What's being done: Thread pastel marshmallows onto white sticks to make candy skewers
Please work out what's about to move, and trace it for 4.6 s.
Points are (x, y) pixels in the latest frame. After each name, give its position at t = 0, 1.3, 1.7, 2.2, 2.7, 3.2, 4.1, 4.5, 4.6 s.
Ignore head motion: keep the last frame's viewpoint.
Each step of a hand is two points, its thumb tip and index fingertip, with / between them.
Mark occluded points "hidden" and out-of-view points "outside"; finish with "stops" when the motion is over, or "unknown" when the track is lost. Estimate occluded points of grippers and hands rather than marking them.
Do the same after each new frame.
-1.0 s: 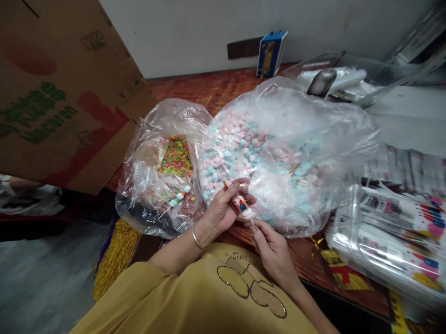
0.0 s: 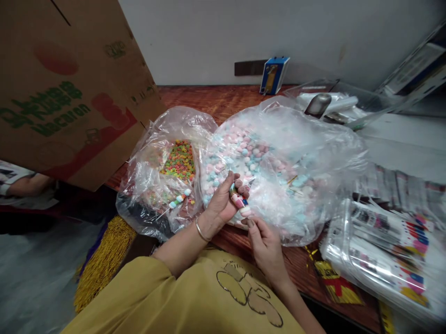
pink marshmallow skewer: (240, 203) (241, 197) (245, 197) (249, 192) (252, 190) (240, 193) (251, 185) (248, 182) (248, 179)
clear printed candy wrapper: (237, 197) (235, 184) (239, 186) (245, 184) (249, 181) (235, 185) (250, 182) (247, 180) (248, 177)
left hand: (235, 168)/(237, 177) (244, 180)/(248, 188) (249, 183)/(252, 189) (259, 193)/(259, 190) (245, 185)/(247, 181) (247, 171)/(241, 177) (255, 182)/(262, 184) (261, 185)/(262, 184) (260, 188)/(261, 186)
right hand: (249, 222)/(242, 228) (252, 213)/(247, 218) (252, 216)/(249, 214) (256, 210)/(252, 214) (259, 214)/(255, 216) (249, 222)/(244, 225) (255, 214)/(250, 224) (253, 206)/(247, 212) (254, 205)/(247, 206)

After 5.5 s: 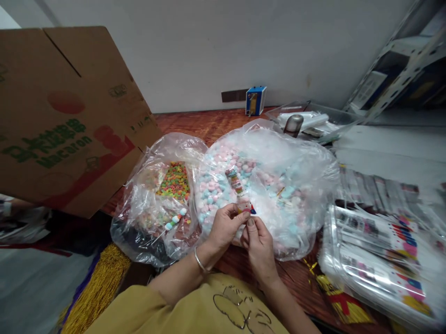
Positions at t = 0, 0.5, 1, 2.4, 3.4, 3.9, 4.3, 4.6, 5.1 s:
pink marshmallow skewer: (238, 188) (236, 188) (244, 192) (258, 241) (260, 222) (256, 227) (248, 246) (238, 237) (245, 252)
clear printed candy wrapper: (238, 187) (235, 187) (243, 190) (259, 242) (261, 220) (257, 225) (248, 246) (238, 235) (244, 255)
gold twist tie: hidden hidden hidden hidden (253, 239) (249, 242) (257, 242) (236, 265) (255, 238)
left hand: (253, 211)/(247, 214) (247, 206)/(243, 202) (251, 211)/(249, 208) (237, 238)/(245, 243) (253, 245)/(251, 237) (251, 244)/(248, 242) (238, 273)/(241, 277) (235, 246)/(246, 252) (233, 251)/(251, 262)
right hand: (248, 219)/(243, 228) (248, 220)/(240, 227) (252, 216)/(249, 222) (283, 281)/(282, 279) (254, 246)/(256, 239) (251, 246)/(251, 248) (261, 249)/(256, 248) (242, 265)/(236, 266) (254, 243)/(254, 250)

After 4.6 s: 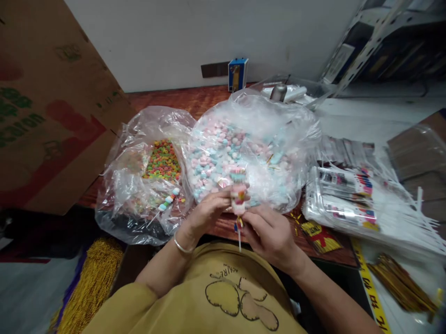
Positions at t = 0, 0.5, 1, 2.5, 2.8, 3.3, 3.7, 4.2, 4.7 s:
pink marshmallow skewer: (238, 197) (245, 210) (144, 229) hidden hidden hidden hidden hidden hidden
clear printed candy wrapper: (238, 195) (244, 213) (143, 230) hidden hidden hidden hidden hidden hidden
gold twist tie: (239, 220) (253, 195) (160, 218) hidden hidden hidden hidden hidden hidden
clear printed candy wrapper: (224, 183) (224, 183) (224, 183) (224, 183) (226, 183) (218, 163) (238, 163) (234, 174) (234, 179)
left hand: (236, 205)/(247, 208) (234, 212)/(252, 217) (24, 264)/(7, 259) (217, 200)/(223, 201) (224, 190)/(230, 188) (219, 174)/(218, 177) (238, 177)/(230, 176) (233, 162)/(229, 166) (236, 164)/(229, 171)
right hand: (245, 219)/(240, 221) (253, 200)/(254, 206) (162, 226)/(156, 225) (285, 220)/(283, 222) (255, 209)/(250, 211) (240, 178)/(240, 178) (238, 165)/(237, 172) (247, 165)/(245, 172) (260, 164)/(255, 167)

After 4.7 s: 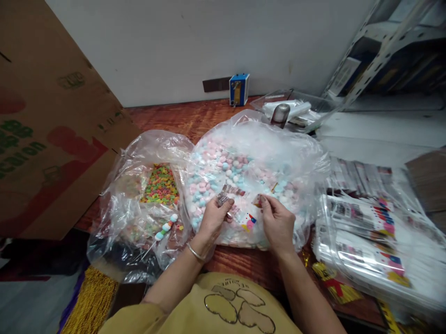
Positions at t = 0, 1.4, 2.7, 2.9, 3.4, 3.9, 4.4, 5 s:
blue and white marshmallow skewer: (166, 228) (166, 228) (166, 230) (166, 230) (184, 222) (217, 240) (219, 243) (228, 245)
clear printed candy wrapper: (236, 210) (207, 215) (120, 257) (63, 298) (110, 259) (158, 241) (166, 241) (169, 238)
left hand: (237, 198)/(230, 200) (220, 210)/(219, 217) (117, 245)/(128, 250) (55, 288)/(77, 288) (105, 250)/(120, 257) (152, 233)/(160, 234) (160, 237)/(170, 236) (163, 234)/(168, 232)
right hand: (263, 199)/(258, 199) (256, 217)/(247, 219) (179, 246)/(180, 241) (144, 260)/(143, 261) (176, 247)/(178, 243) (236, 274)/(230, 263) (243, 276)/(234, 266) (251, 277)/(245, 266)

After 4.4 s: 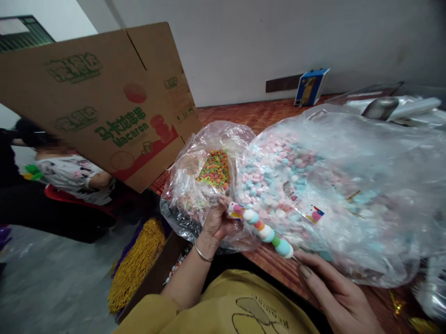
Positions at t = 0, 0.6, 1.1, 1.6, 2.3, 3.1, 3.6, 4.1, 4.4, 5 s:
blue and white marshmallow skewer: (268, 234) (276, 237) (273, 237) (276, 232) (278, 230) (283, 229) (283, 226) (289, 223) (293, 222) (295, 223)
clear printed candy wrapper: (226, 206) (228, 205) (233, 207) (246, 205) (258, 207) (274, 215) (275, 216) (280, 213) (285, 212) (282, 205)
left hand: (222, 200)/(224, 207) (225, 198)/(223, 203) (228, 201)/(226, 205) (245, 200)/(242, 199) (267, 194)/(262, 196) (277, 196)/(276, 209) (279, 197)/(280, 209) (284, 199)/(288, 208) (289, 206)/(288, 203) (280, 198)/(295, 210)
right hand: (302, 268)/(289, 256) (314, 273)/(302, 262) (314, 276)/(301, 263) (307, 275)/(297, 260) (302, 277)/(298, 260) (297, 265)/(292, 257) (294, 254)/(288, 261) (304, 248)/(295, 257) (306, 249)/(297, 258) (313, 251)/(303, 259)

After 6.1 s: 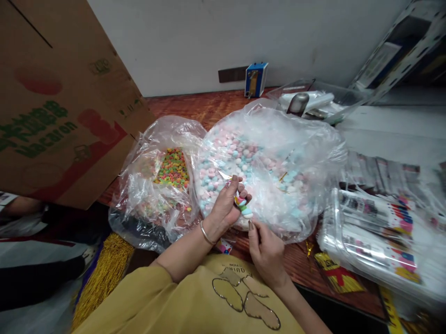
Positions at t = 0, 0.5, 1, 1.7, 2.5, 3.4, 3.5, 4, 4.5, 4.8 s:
blue and white marshmallow skewer: (240, 201) (237, 193) (244, 185) (248, 188) (244, 190) (217, 182) (214, 184) (194, 178) (189, 180) (213, 182)
clear printed candy wrapper: (233, 189) (233, 185) (243, 182) (247, 186) (244, 188) (217, 180) (213, 182) (193, 177) (188, 178) (212, 181)
clear printed candy wrapper: (223, 246) (223, 246) (223, 246) (223, 246) (223, 246) (223, 246) (223, 246) (219, 245) (236, 190) (236, 190)
left hand: (240, 173)/(241, 181) (242, 180)/(242, 176) (254, 196)/(257, 195) (245, 198)/(253, 209) (252, 207)/(253, 206) (227, 197)/(222, 195) (224, 198)/(220, 196) (208, 195)/(203, 191) (206, 194)/(202, 193) (218, 193)/(216, 194)
right hand: (250, 225)/(247, 225) (248, 215)/(245, 220) (251, 210)/(246, 215) (254, 217)/(255, 201) (251, 208)/(250, 218) (248, 249)/(246, 246) (237, 245)/(235, 235) (228, 242)/(226, 242) (278, 188)/(277, 185) (283, 189)/(280, 191)

